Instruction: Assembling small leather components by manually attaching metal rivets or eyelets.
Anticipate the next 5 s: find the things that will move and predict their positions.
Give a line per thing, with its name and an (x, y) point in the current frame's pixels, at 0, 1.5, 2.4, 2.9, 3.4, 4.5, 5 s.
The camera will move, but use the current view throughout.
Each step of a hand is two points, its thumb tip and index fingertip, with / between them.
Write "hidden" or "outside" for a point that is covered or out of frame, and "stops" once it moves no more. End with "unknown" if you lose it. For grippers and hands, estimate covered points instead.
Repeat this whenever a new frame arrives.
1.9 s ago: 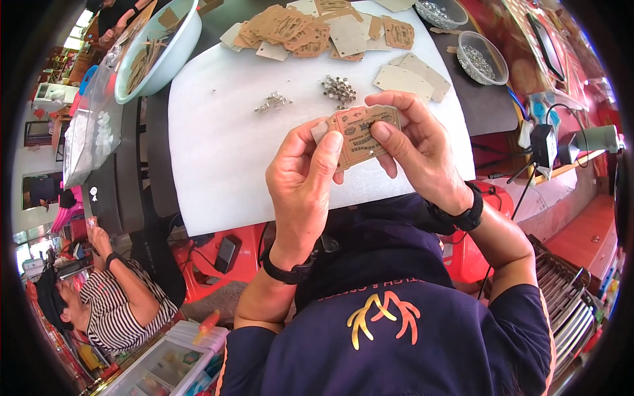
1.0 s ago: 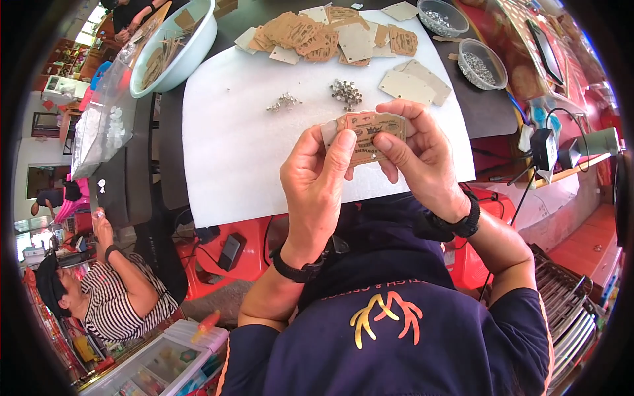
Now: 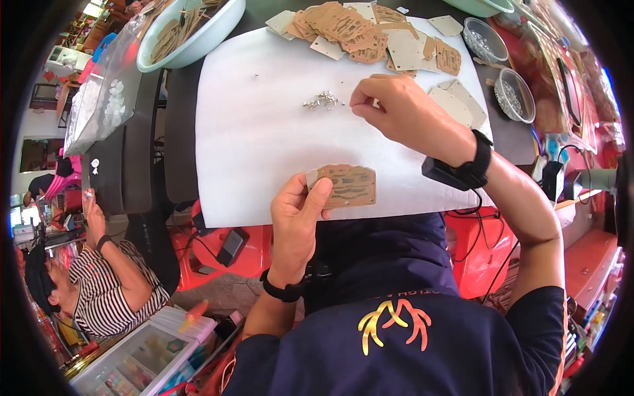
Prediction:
brown printed leather label with grey backing: (347, 186) (400, 194) (413, 186) (406, 186) (399, 175) (394, 164) (390, 165)
left hand: (324, 181)/(331, 176) (389, 184)/(387, 181) (403, 176)/(395, 176) (399, 177)/(392, 174) (393, 168)/(387, 166) (389, 151)/(386, 139) (378, 148)/(375, 134)
right hand: (362, 107)/(367, 106) (398, 170)/(394, 165) (416, 163)/(411, 164) (412, 163)/(408, 164) (411, 158)/(405, 155) (403, 152)/(398, 140) (410, 163)/(404, 164)

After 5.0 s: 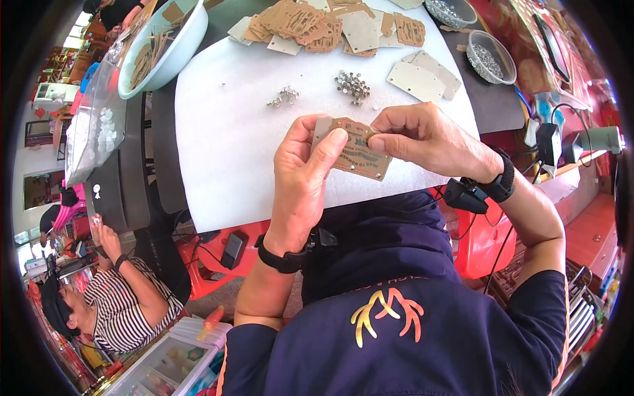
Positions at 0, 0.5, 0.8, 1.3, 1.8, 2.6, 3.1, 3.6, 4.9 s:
brown printed leather label with grey backing: (354, 148) (342, 157) (336, 172) (338, 170) (341, 167) (347, 147) (345, 145) (351, 148) (294, 150)
small silver rivet cap: (374, 107) (374, 107) (374, 107) (374, 107) (367, 115) (353, 130) hidden hidden (285, 127)
left hand: (336, 133)/(334, 119) (325, 146)/(325, 133) (321, 157)/(324, 148) unknown
right hand: (374, 143)/(372, 144) (364, 156)/(361, 155) (381, 119)/(383, 115) (384, 93)/(389, 92) (385, 105)/(390, 102) (362, 137)/(367, 128) (362, 134)/(364, 120) (368, 140)/(369, 127) (335, 146)/(339, 154)

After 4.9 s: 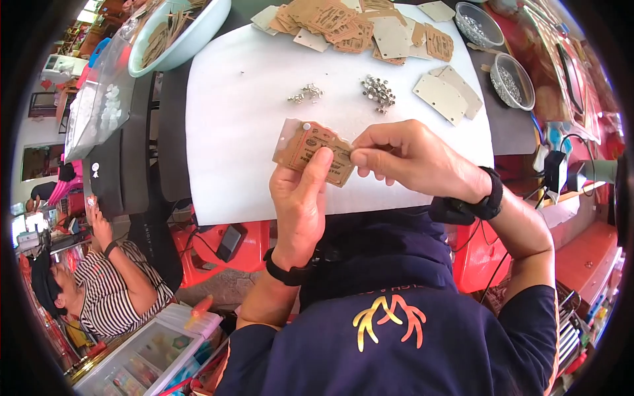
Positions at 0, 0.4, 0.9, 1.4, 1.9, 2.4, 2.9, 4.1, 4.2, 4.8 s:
brown printed leather label with grey backing: (314, 151) (301, 155) (301, 156) (302, 155) (327, 147) (335, 144) (339, 141) (323, 143) (318, 143) (316, 144)
small silver rivet cap: (306, 127) (292, 132) (293, 133) (294, 130) (326, 121) (336, 118) (344, 121) (323, 122) (317, 120) (315, 118)
left hand: (325, 155)/(320, 126) (307, 160)/(301, 135) (310, 158)/(308, 139) (310, 157)/(306, 134) (338, 155)/(333, 125) (347, 151)/(341, 121) (353, 148)/(347, 121) (336, 148)/(334, 125) (330, 146)/(327, 123) (327, 145)/(325, 125)
right hand: (358, 153)/(358, 161) (331, 102)/(329, 100) (321, 98)/(333, 95) (328, 99)/(332, 98) (355, 127)/(359, 144) (370, 124)/(365, 138) (373, 145)/(369, 137) (379, 131)/(379, 138) (400, 105)/(403, 106) (389, 90)/(393, 90)

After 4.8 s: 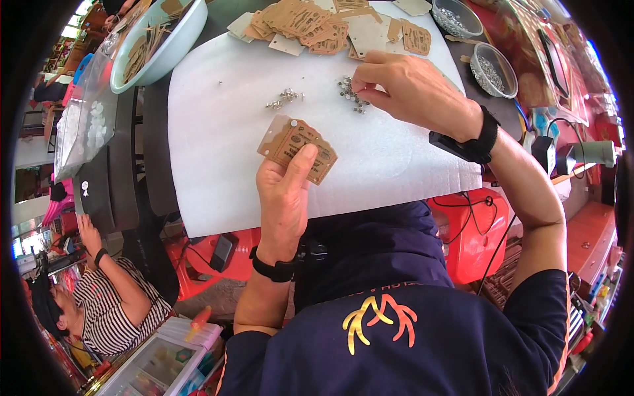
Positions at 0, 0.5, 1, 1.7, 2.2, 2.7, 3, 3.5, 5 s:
brown printed leather label with grey backing: (297, 148) (299, 147) (298, 147) (298, 148) (298, 147) (300, 145) (308, 142) (301, 140) (323, 133)
small silver rivet cap: (294, 123) (296, 122) (296, 122) (295, 122) (295, 121) (296, 118) (304, 114) (295, 114) (334, 111)
small silver rivet cap: hidden hidden hidden hidden hidden (345, 105) (358, 113) hidden (352, 131)
left hand: (308, 149)/(305, 130) (311, 150)/(308, 128) (310, 149)/(309, 130) (309, 149)/(307, 129) (309, 148)/(311, 131) (313, 145)/(310, 123) (322, 145)/(314, 117) (312, 140)/(304, 117) (350, 137)/(339, 108)
right hand: (367, 89)/(372, 89) (351, 92)/(360, 90) (351, 102)/(357, 96) (358, 81)/(364, 77) (351, 100)/(360, 97) (353, 101)/(347, 114) (372, 105)/(355, 122) (386, 136)/(393, 133) (362, 137)/(367, 128)

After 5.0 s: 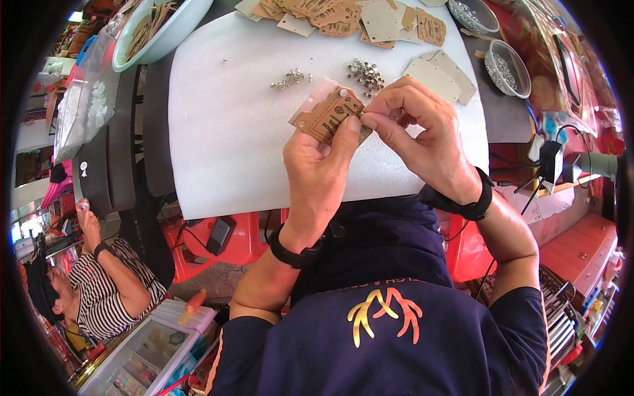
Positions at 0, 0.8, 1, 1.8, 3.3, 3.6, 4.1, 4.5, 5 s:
brown printed leather label with grey backing: (331, 115) (334, 116) (335, 116) (342, 120) (277, 145) (280, 144) (282, 145) (282, 144) (273, 140)
small silver rivet cap: (344, 93) (349, 95) (351, 96) (359, 101) (266, 124) (271, 123) (272, 124) (272, 123) (258, 118)
small silver rivet cap: (362, 115) (365, 116) (365, 116) hidden (293, 133) (297, 131) (298, 132) (299, 132) (287, 124)
small silver rivet post: hidden hidden hidden hidden (310, 76) hidden hidden hidden (321, 86)
left hand: (359, 121)/(350, 90) (360, 125)/(356, 101) (359, 124)/(355, 100) (366, 131)/(361, 106) (304, 159)/(300, 140) (309, 158)/(306, 141) (310, 158)/(309, 146) (312, 158)/(309, 144) (303, 151)/(301, 139)
right hand: (372, 122)/(377, 113) (373, 123)/(380, 116) (373, 123)/(379, 114) (376, 127)/(376, 122) (334, 77)/(335, 78) (322, 70)/(323, 66) (322, 72)/(326, 68) (321, 74)/(329, 71) (331, 90)/(331, 90)

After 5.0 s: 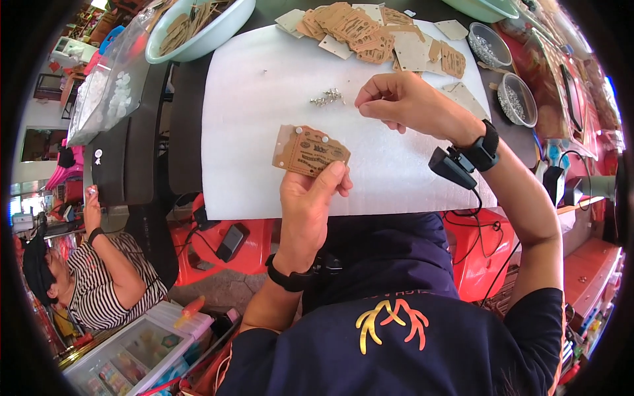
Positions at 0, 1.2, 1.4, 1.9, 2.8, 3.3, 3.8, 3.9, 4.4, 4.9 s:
brown printed leather label with grey backing: (310, 151) (337, 128) (340, 128) (338, 126) (344, 122) (341, 120) (349, 120) (353, 121) (354, 121) (346, 121)
small silver rivet cap: (298, 130) (323, 103) (327, 102) (323, 102) (326, 96) (323, 97) (331, 95) (335, 95) (336, 96) (326, 99)
small silver rivet cap: (325, 139) (352, 118) (355, 117) (353, 117) (352, 109) stops
small silver rivet post: (357, 107) hidden hidden hidden hidden (381, 128) hidden hidden hidden (387, 135)
left hand: (338, 165)/(336, 153) (362, 149)/(363, 133) (366, 149)/(367, 135) (364, 147)/(365, 133) (362, 139)/(372, 130) (364, 136)/(371, 126) (365, 140)/(374, 130) (363, 138)/(375, 131) (366, 139)/(377, 129) (369, 136)/(373, 124)
right hand: (364, 111)/(364, 111) (384, 145)/(375, 149) (385, 144)/(375, 153) (381, 141)/(369, 150) (389, 135)/(374, 147) (393, 127)/(374, 145) (394, 133)/(379, 144) (393, 135)/(378, 146) (393, 131)/(376, 141) (394, 130)/(377, 137)

